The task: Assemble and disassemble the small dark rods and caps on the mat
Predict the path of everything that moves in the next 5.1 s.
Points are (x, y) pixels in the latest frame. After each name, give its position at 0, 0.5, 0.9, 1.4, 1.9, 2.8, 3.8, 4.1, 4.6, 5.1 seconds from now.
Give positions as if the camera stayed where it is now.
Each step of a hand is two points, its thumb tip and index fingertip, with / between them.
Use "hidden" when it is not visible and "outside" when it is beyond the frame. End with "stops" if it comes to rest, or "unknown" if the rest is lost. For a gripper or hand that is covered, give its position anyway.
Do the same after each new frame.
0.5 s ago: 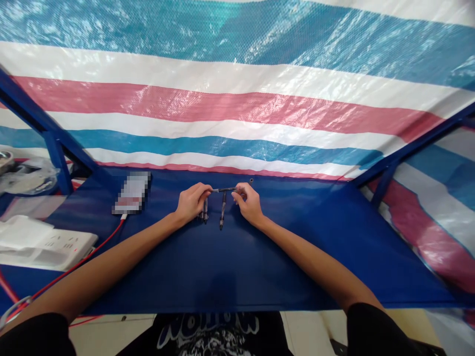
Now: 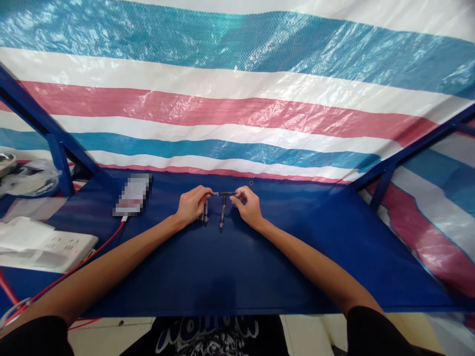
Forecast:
right hand: (232, 196)/(237, 197) (235, 194)/(239, 195) (239, 192)/(237, 189) (242, 191)/(239, 189) (239, 193)/(239, 189) (237, 194)/(238, 190) (234, 195)/(234, 193) stops

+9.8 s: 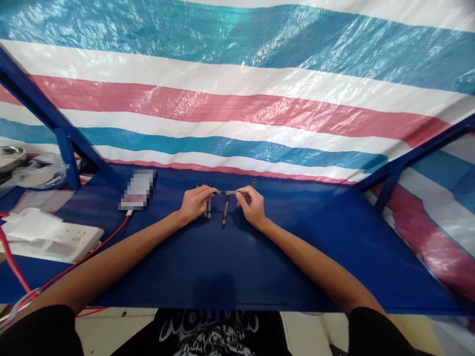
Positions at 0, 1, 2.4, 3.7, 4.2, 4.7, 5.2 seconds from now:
left hand: (211, 193)/(218, 192) (213, 194)/(219, 192) (217, 196)/(221, 193) (218, 191)/(224, 191) (216, 192)/(225, 191) (221, 188)/(224, 188) (222, 197)/(226, 197)

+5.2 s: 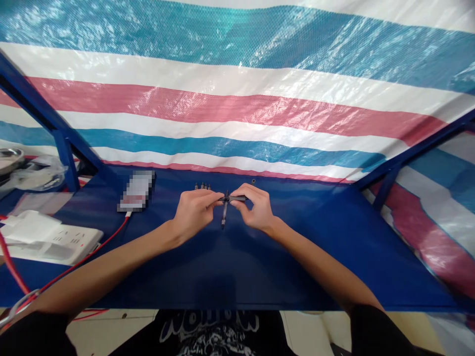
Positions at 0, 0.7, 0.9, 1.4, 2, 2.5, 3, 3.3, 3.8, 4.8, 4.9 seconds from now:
dark pen with clear barrel: (232, 199) (231, 196) (231, 194) (231, 196) (193, 206) hidden hidden hidden (212, 211) hidden hidden
dark pen with clear barrel: (224, 212) (224, 212) (224, 212) (224, 212) (224, 212) (237, 211) (238, 211) (236, 212) (236, 212) (236, 200) (235, 199)
dark pen with clear barrel: (209, 209) (209, 209) (209, 209) (209, 209) (209, 209) (233, 208) stops
dark pen with clear barrel: hidden hidden hidden hidden (205, 203) (228, 210) stops
dark pen with clear barrel: hidden hidden hidden hidden (200, 204) (224, 211) stops
dark pen with clear barrel: hidden hidden hidden hidden (197, 207) (220, 214) (219, 213) stops
left hand: (220, 197)/(225, 197) (220, 196)/(225, 196) (221, 195)/(224, 195) (220, 195)/(221, 195) (201, 189)/(197, 183) (229, 198)/(224, 189) (224, 197)/(221, 181) (226, 196)/(228, 182) (221, 194)/(225, 182) (221, 198)/(223, 187) (220, 197)/(223, 186)
right hand: (233, 199)/(231, 199) (228, 198)/(227, 198) (230, 196)/(229, 198) (228, 197)/(230, 199) (222, 208)/(220, 197) (233, 201)/(231, 199) (234, 200)/(231, 197) (233, 200)/(231, 197) (233, 200)/(230, 197) (240, 192)/(236, 194) (239, 192)/(235, 193)

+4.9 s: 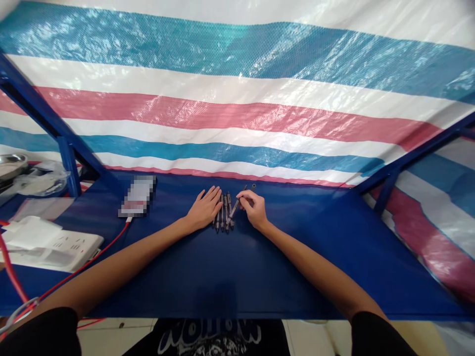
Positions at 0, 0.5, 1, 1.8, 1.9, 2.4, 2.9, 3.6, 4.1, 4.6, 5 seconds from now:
dark pen with clear barrel: (237, 204) (232, 198) (231, 199) (227, 194) (226, 195) (226, 194) (227, 194) (229, 199) stops
small dark pen cap: (254, 187) (254, 187) (254, 187) (254, 187) (254, 187) (241, 194) (240, 194) hidden hidden hidden hidden
left hand: (222, 202)/(224, 191) (226, 205)/(227, 201) (223, 198)/(222, 199) (221, 198)/(222, 196) (221, 198)/(223, 196) (218, 194)/(220, 193) (218, 195)/(221, 194) (219, 198)/(224, 197) stops
right hand: (241, 197)/(237, 198) (236, 199)/(232, 197) (237, 196)/(236, 196) (252, 186)/(254, 177) (250, 187)/(250, 185) (240, 194)/(241, 192) (242, 195)/(240, 192) (237, 198)/(232, 196) (235, 201)/(231, 197) (244, 192)/(239, 195) (242, 194)/(237, 199)

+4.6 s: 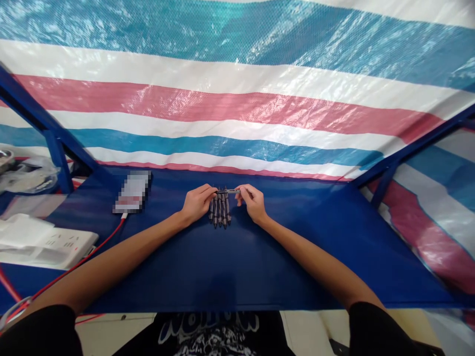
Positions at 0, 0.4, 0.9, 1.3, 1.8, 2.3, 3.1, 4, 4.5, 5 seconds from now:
right hand: (241, 187)/(236, 190) (239, 189)/(234, 194) (238, 188)/(234, 195) (237, 187)/(233, 194) (233, 187)/(229, 201) (230, 189)/(225, 204) (229, 198)/(226, 196) (230, 198)/(227, 196) (231, 198)/(228, 196) (237, 189)/(235, 191)

